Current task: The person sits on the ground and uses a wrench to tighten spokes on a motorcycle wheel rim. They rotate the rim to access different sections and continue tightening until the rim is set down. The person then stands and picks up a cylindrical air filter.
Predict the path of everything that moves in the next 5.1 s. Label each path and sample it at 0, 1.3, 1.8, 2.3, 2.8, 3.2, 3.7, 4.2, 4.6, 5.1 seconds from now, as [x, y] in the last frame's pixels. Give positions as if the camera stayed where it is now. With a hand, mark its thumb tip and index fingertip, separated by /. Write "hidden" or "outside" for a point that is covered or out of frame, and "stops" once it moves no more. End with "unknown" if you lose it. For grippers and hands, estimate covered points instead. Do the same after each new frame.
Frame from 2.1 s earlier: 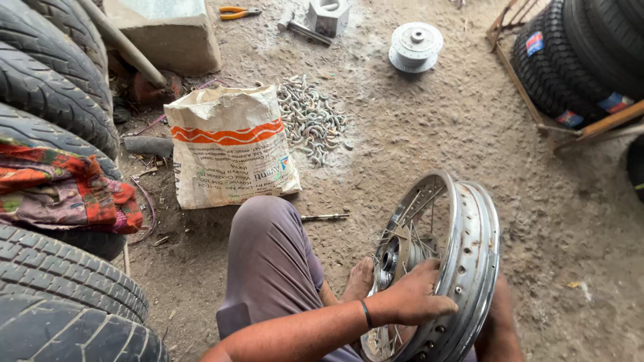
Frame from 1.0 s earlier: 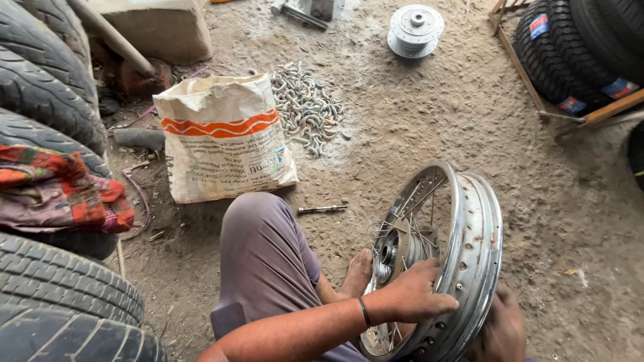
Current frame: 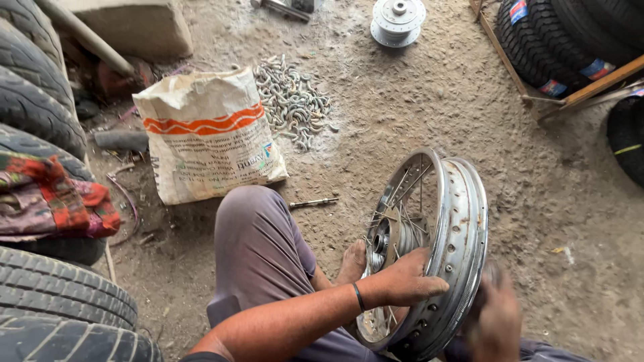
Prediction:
left hand: [440, 285]/[452, 257] [441, 288]/[450, 250] [436, 289]/[444, 255] [437, 286]/[449, 256] [433, 283]/[446, 257] [434, 284]/[444, 246] stops
right hand: [480, 277]/[472, 264] [473, 297]/[467, 289] [463, 239]/[448, 235] [470, 258]/[459, 243] [470, 280]/[461, 271] [461, 275]/[453, 266] [459, 249]/[449, 238] [465, 238]/[453, 228] [472, 277]/[468, 271] [469, 293]/[468, 290]

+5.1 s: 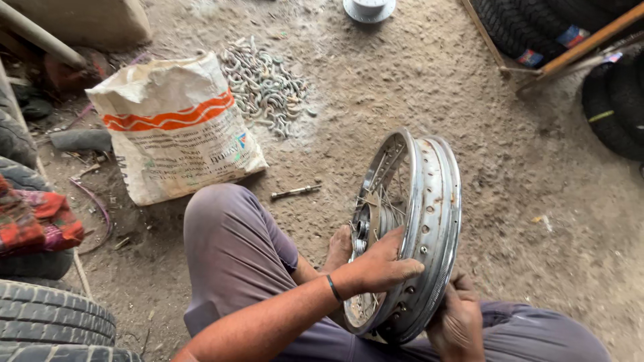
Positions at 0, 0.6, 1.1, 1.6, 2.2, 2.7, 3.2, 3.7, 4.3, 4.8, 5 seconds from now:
chrome spoked motorcycle wheel rim: [404, 235] [406, 239] [404, 237] [408, 237] [408, 230] [396, 248] [400, 242] [395, 241] [398, 241] stops
left hand: [418, 267]/[426, 229] [413, 268]/[420, 228] [412, 263]/[412, 222] [412, 265]/[415, 228] [411, 274]/[410, 233] [415, 277]/[420, 243] [417, 272]/[421, 237] [408, 270]/[416, 228] [409, 270]/[420, 229] [416, 268]/[412, 223] [411, 267]/[416, 233]
right hand: [450, 274]/[450, 270] [449, 273]/[444, 269] [444, 259]/[435, 253] [443, 235]/[436, 227] [443, 237]/[439, 233] [440, 220]/[424, 214] [440, 248]/[430, 238] [441, 271]/[431, 261] [448, 273]/[443, 269] [448, 264]/[442, 255] [445, 263]/[435, 256]

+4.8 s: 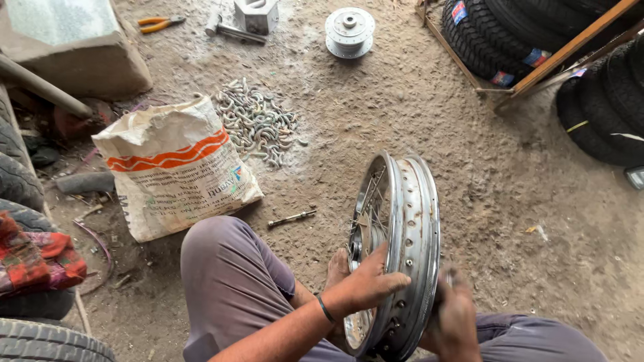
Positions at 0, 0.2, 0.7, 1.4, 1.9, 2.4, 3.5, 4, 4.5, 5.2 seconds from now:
small metal spoke wrench: hidden hidden hidden [493, 236] [461, 236] [453, 240] [433, 270] stops
left hand: [405, 277]/[399, 235] [400, 276]/[404, 244] [399, 280]/[402, 236] [396, 270]/[405, 261] [396, 269]/[404, 264] [405, 266]/[406, 256] [400, 269]/[399, 257] [402, 270]/[407, 257] [405, 274]/[409, 263] [404, 268]/[405, 256]
right hand: [437, 272]/[431, 263] [435, 272]/[425, 265] [433, 281]/[425, 273] [478, 238]/[475, 235] [445, 236]/[440, 231] [439, 238]/[437, 233] [408, 270]/[412, 257] stops

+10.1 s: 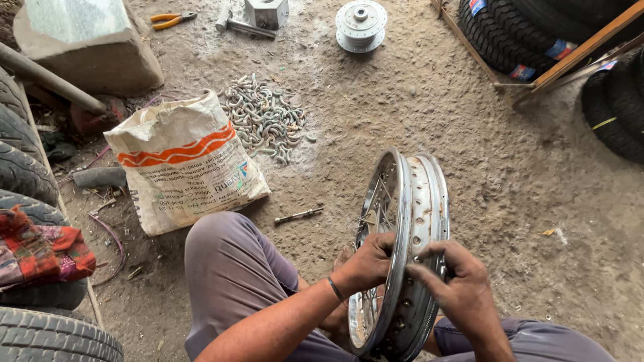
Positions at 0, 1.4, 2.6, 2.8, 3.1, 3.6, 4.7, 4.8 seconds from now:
chrome spoked motorcycle wheel rim: [401, 253] [404, 251] [404, 249] [404, 248] [403, 247] [403, 245] [409, 241] [412, 239]
right hand: [416, 270]/[419, 259] [419, 267]/[416, 254] [419, 265]/[420, 254] [417, 266]/[420, 252] [417, 265]/[418, 255] [416, 265]/[417, 247] [419, 263]/[421, 247] [421, 260]/[422, 245]

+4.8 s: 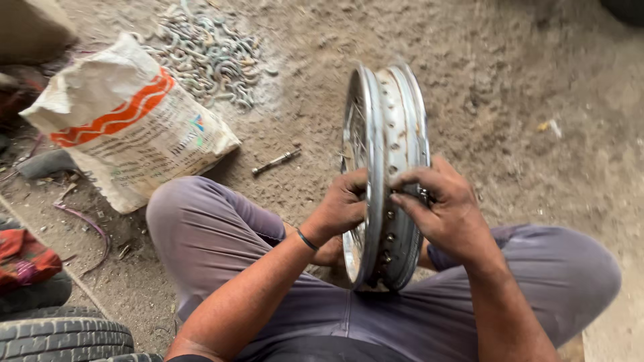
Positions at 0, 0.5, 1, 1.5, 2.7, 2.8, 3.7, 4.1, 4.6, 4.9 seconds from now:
chrome spoked motorcycle wheel rim: [386, 177] [383, 177] [383, 175] [379, 176] [377, 184] [374, 182] [399, 156] [404, 159] [393, 169] [382, 195]
small metal spoke wrench: [426, 194] [422, 195] [429, 200] [425, 196] [430, 200] [426, 199] [504, 152] [461, 236] [420, 249] [422, 237]
left hand: [387, 205]/[390, 192] [385, 202]/[386, 191] [389, 202]/[391, 191] [384, 203]/[389, 185] [385, 210]/[389, 199] [386, 210]/[391, 199] [377, 195]/[383, 182] [407, 197]/[406, 182] [399, 174]/[395, 188] [386, 185]/[387, 187]
right hand: [397, 200]/[396, 183] [396, 201]/[392, 184] [391, 199]/[399, 184] [389, 203]/[388, 188] [399, 205]/[402, 188] [398, 209]/[393, 188] [481, 149]/[490, 149] [429, 224]/[431, 214] [397, 240]/[404, 240] [432, 226]/[415, 232]

